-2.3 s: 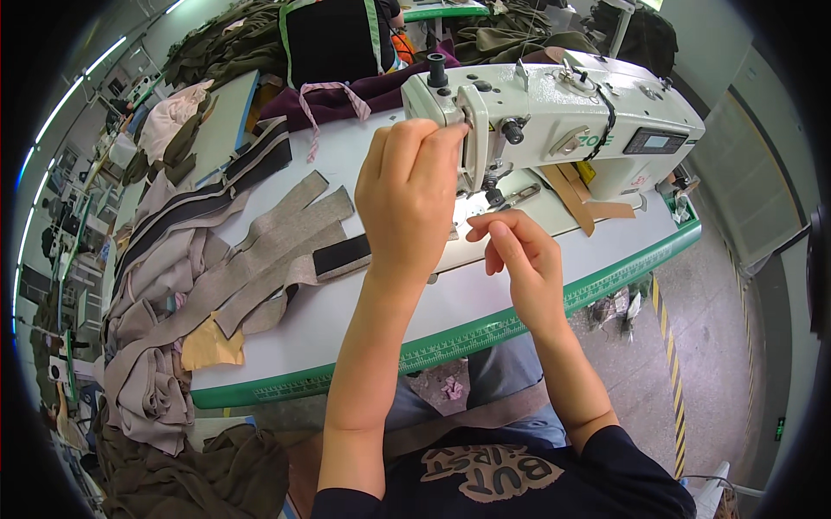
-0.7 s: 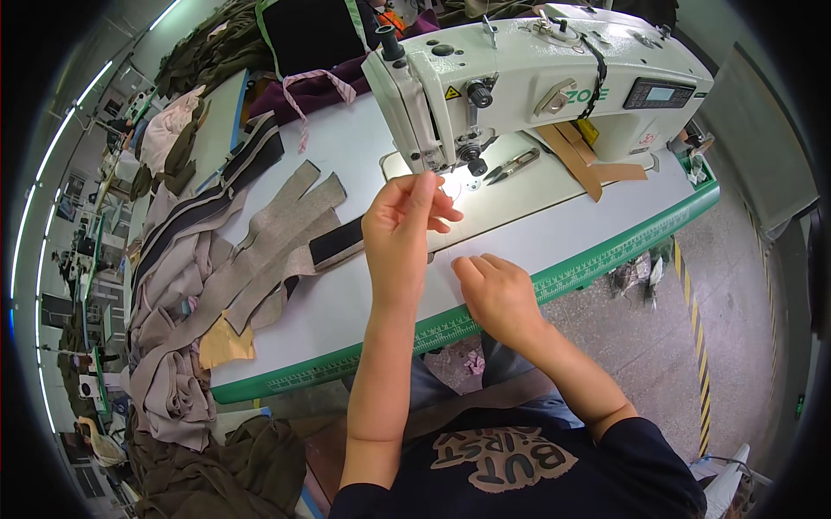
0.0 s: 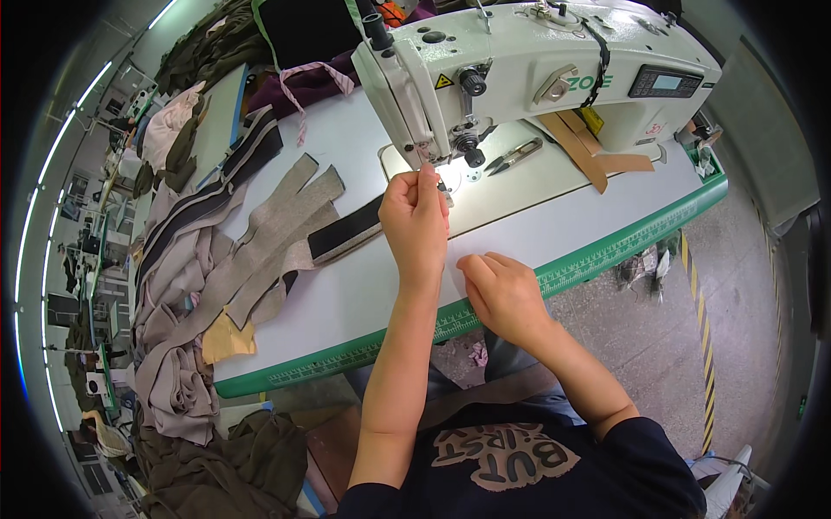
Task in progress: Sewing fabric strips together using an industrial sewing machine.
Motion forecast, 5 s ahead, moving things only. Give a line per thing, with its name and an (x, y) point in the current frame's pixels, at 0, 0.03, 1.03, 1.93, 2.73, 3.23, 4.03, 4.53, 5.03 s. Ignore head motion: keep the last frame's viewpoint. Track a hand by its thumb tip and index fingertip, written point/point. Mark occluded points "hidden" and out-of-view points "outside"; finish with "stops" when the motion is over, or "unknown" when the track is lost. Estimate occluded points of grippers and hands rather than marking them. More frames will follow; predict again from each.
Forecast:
thin sewing thread: (430, 166) (430, 167) (453, 171) (494, 195) (430, 177) (425, 193) (434, 164) (460, 298) (425, 170)
left hand: (426, 167)/(437, 188) (427, 167)/(437, 187) (447, 166)/(454, 183) (483, 203)/(488, 204) (455, 256)/(458, 258) (439, 248)/(441, 242) (434, 164)/(426, 170) (433, 272)/(439, 262) (452, 450)/(464, 442)
right hand: (470, 279)/(465, 269) (470, 279)/(465, 269) (466, 281)/(465, 273) (498, 290)/(499, 279) (431, 178)/(420, 180) (432, 190)/(425, 198) (448, 221)/(442, 220) (485, 384)/(484, 383) (432, 169)/(416, 173)

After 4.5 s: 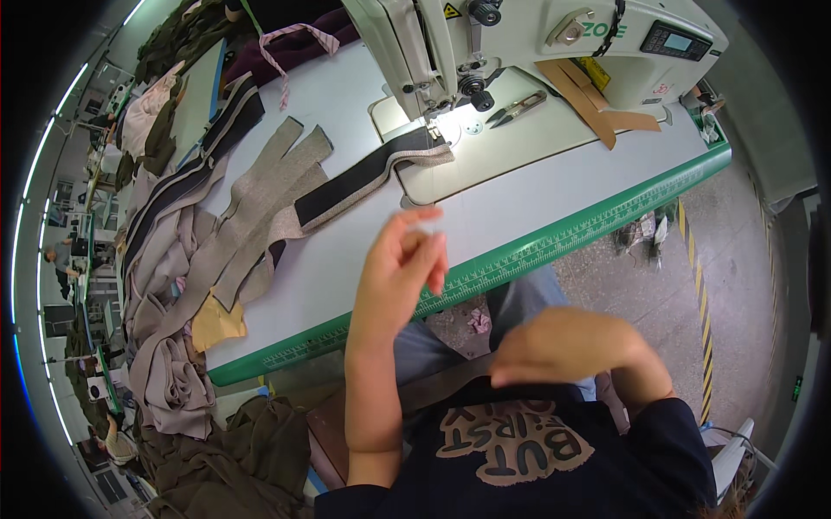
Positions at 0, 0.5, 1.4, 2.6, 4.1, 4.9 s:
thin sewing thread: (465, 259) (421, 121) (429, 122) (421, 128) (408, 136) (380, 130)
left hand: (435, 232)/(441, 220) (461, 425)/(472, 415) (447, 399)/(446, 382) (415, 129)/(412, 135) (409, 155)/(406, 151) (374, 137)/(372, 141)
right hand: (497, 354)/(495, 353) (428, 120)/(411, 124) (434, 117)/(427, 124) (429, 189)/(417, 173) (446, 155)/(444, 172) (446, 132)/(453, 136)

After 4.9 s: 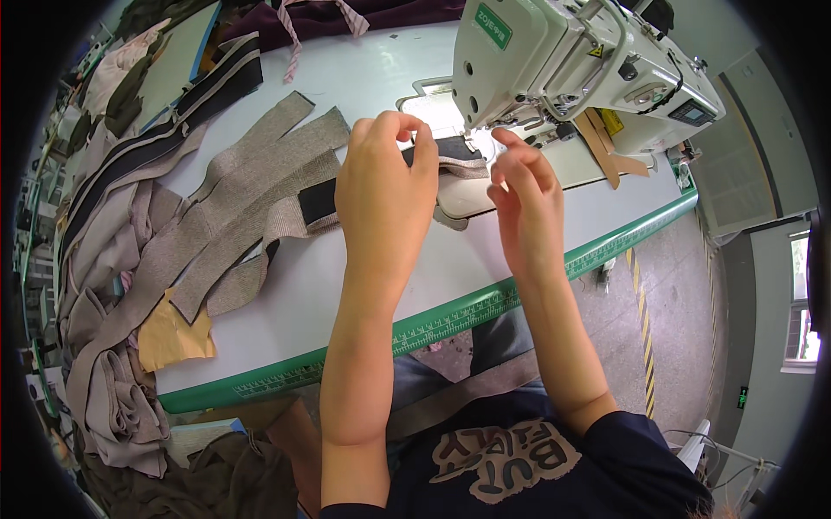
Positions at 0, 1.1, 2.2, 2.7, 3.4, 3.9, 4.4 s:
thin sewing thread: (431, 128) (478, 131) (506, 148) (482, 128) (496, 138) (520, 140) (483, 140)
left hand: (425, 134)/(415, 138) (480, 131)/(484, 141) (500, 150)/(498, 153) (499, 173)/(494, 169) (484, 167)/(481, 164) (508, 225)/(511, 220) (486, 300)/(494, 284)
right hand: (503, 148)/(503, 154) (528, 403)/(522, 397) (529, 172)/(522, 165) (486, 127)/(488, 129) (502, 129)/(509, 136) (520, 143)/(517, 141) (483, 137)/(476, 145)

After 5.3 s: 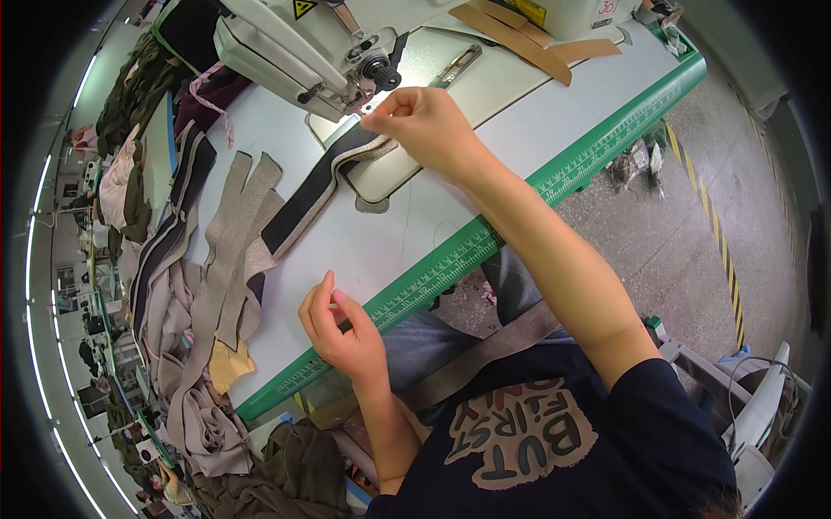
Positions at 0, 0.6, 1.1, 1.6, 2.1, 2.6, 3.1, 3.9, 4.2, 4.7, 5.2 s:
metal thread snips: (454, 69) (454, 69) (454, 69) (449, 84) (446, 145) (635, 229) (718, 164) (471, 129) (444, 85) (421, 80) (424, 72)
thin sewing thread: (365, 122) (366, 121) (368, 117) (454, 240) (523, 290) (488, 232) (441, 165) (400, 154) (352, 130) (351, 137) (351, 143)
left hand: (336, 294)/(328, 273) (333, 280)/(325, 258) (355, 127)/(369, 125) (514, 348)/(523, 344) (531, 355)/(545, 335) (464, 200)/(474, 165) (436, 178)/(434, 168) (396, 167)/(392, 158) (349, 138)/(343, 142) (348, 152)/(334, 179) (347, 147)/(337, 149)
right hand: (361, 121)/(376, 129) (363, 121)/(376, 121) (410, 197)/(414, 197) (479, 90)/(467, 81) (453, 146)/(442, 151) (620, 247)/(609, 263) (726, 169)/(708, 171) (470, 137)/(463, 154) (440, 95)/(436, 76) (414, 85)/(414, 73) (431, 75)/(433, 65)

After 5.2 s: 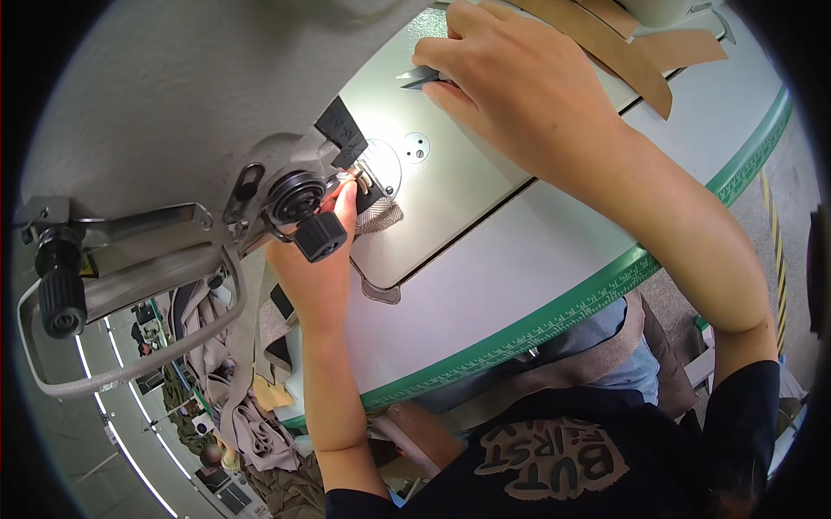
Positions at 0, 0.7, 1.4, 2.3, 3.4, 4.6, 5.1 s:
metal thread snips: (435, 78) (438, 75) (475, 79) stops
thin sewing thread: (353, 180) (353, 178) (360, 172) (370, 171) hidden hidden hidden
left hand: (348, 189)/(337, 190) (348, 192)/(338, 192) (354, 191)/(344, 194) (360, 191)/(353, 182) (387, 232)/(386, 216) (384, 239)/(386, 212) (378, 243)/(387, 212)
right hand: (444, 88)/(445, 69) (453, 85)/(470, 74) (396, 152)/(391, 141) (382, 168)/(381, 150) (439, 90)/(462, 90) (458, 219)/(413, 218) (468, 230)/(415, 220)

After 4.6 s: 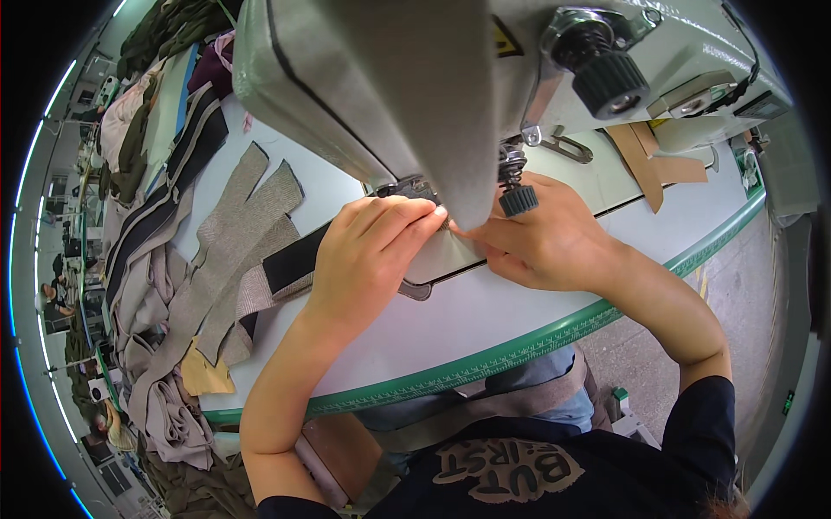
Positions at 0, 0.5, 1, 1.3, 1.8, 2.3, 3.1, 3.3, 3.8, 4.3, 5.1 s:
right hand: (491, 242)/(461, 228) (494, 254)/(460, 230) (494, 252)/(459, 228) (496, 259)/(464, 239) (495, 257)/(469, 240) (493, 258)/(472, 242) (493, 255)/(473, 240) (492, 253)/(470, 238) (501, 249)/(464, 236) (497, 245)/(463, 232) (491, 166)/(498, 182)

